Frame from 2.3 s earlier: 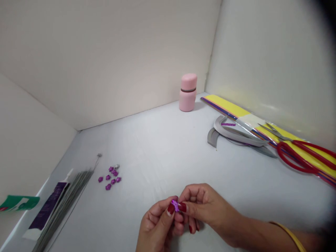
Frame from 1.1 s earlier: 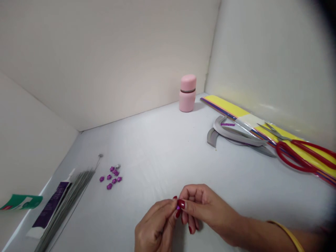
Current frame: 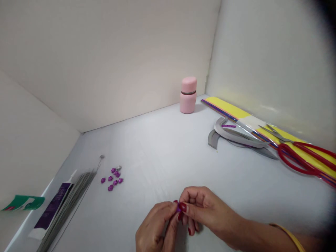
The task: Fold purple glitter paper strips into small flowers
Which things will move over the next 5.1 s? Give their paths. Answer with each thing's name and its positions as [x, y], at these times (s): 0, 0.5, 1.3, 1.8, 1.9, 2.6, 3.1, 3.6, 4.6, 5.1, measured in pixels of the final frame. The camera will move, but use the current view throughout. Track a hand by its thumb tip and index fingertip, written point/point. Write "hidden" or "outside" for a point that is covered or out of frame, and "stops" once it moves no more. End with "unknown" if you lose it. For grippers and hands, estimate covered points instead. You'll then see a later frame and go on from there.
small folded purple glitter paper flower: [179, 208] [178, 207] [178, 205] [181, 209] [181, 210] [181, 210] [180, 211] [180, 218] [179, 207] [180, 212]
left hand: [176, 214]/[181, 209] [175, 215]/[179, 204] [177, 213]/[180, 206] [178, 216]/[183, 205] [178, 216]/[184, 206] [179, 213]/[188, 214] [181, 209]/[183, 220] [179, 208]/[180, 222] [181, 207]/[182, 213] [182, 209]/[182, 218]
right hand: [178, 203]/[182, 212] [177, 205]/[182, 215] [178, 203]/[180, 215] [178, 199]/[183, 216] [178, 203]/[184, 217] [177, 206]/[185, 220] [181, 209]/[189, 226] [178, 211]/[187, 230] [178, 208]/[184, 225] [177, 206]/[189, 225]

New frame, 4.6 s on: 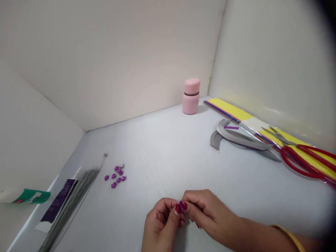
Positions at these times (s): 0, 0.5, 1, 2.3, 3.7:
small folded purple glitter paper flower: [181, 205] [182, 210] [184, 214] [184, 214] [180, 209]
left hand: [184, 205]/[184, 212] [184, 208]/[184, 216] [183, 214]/[190, 216] [177, 212]/[184, 202] [182, 214]/[184, 208]

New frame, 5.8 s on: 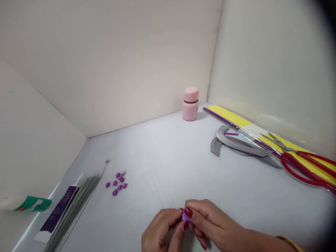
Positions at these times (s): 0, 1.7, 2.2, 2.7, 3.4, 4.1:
small folded purple glitter paper flower: [185, 217] [189, 222] [186, 219] [186, 217] [185, 212] [183, 208]
right hand: [184, 209]/[193, 232] [185, 213]/[197, 239] [185, 210]/[195, 236] [184, 208]/[193, 233] [186, 206]/[191, 229] [182, 202]/[185, 218]

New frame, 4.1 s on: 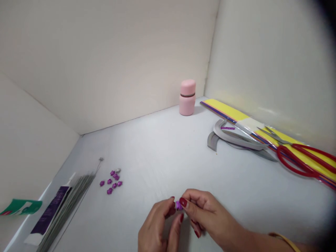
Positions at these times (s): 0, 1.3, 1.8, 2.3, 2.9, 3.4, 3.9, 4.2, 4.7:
small folded purple glitter paper flower: [178, 205] [182, 211] [181, 213] [181, 210] [181, 209] [180, 212] [182, 210] [181, 208] [179, 207]
left hand: [176, 214]/[178, 203] [173, 218]/[183, 208] [176, 213]/[186, 212] [177, 215]/[182, 208] [176, 216]/[182, 207] [174, 216]/[182, 208] [177, 219]/[187, 210] [177, 213]/[184, 207] [174, 210]/[184, 209]
right hand: [178, 200]/[181, 215] [179, 203]/[186, 223] [179, 203]/[186, 223] [179, 200]/[186, 218] [178, 201]/[188, 220] [177, 202]/[184, 222] [181, 204]/[186, 228] [182, 201]/[186, 225] [179, 202]/[184, 223]

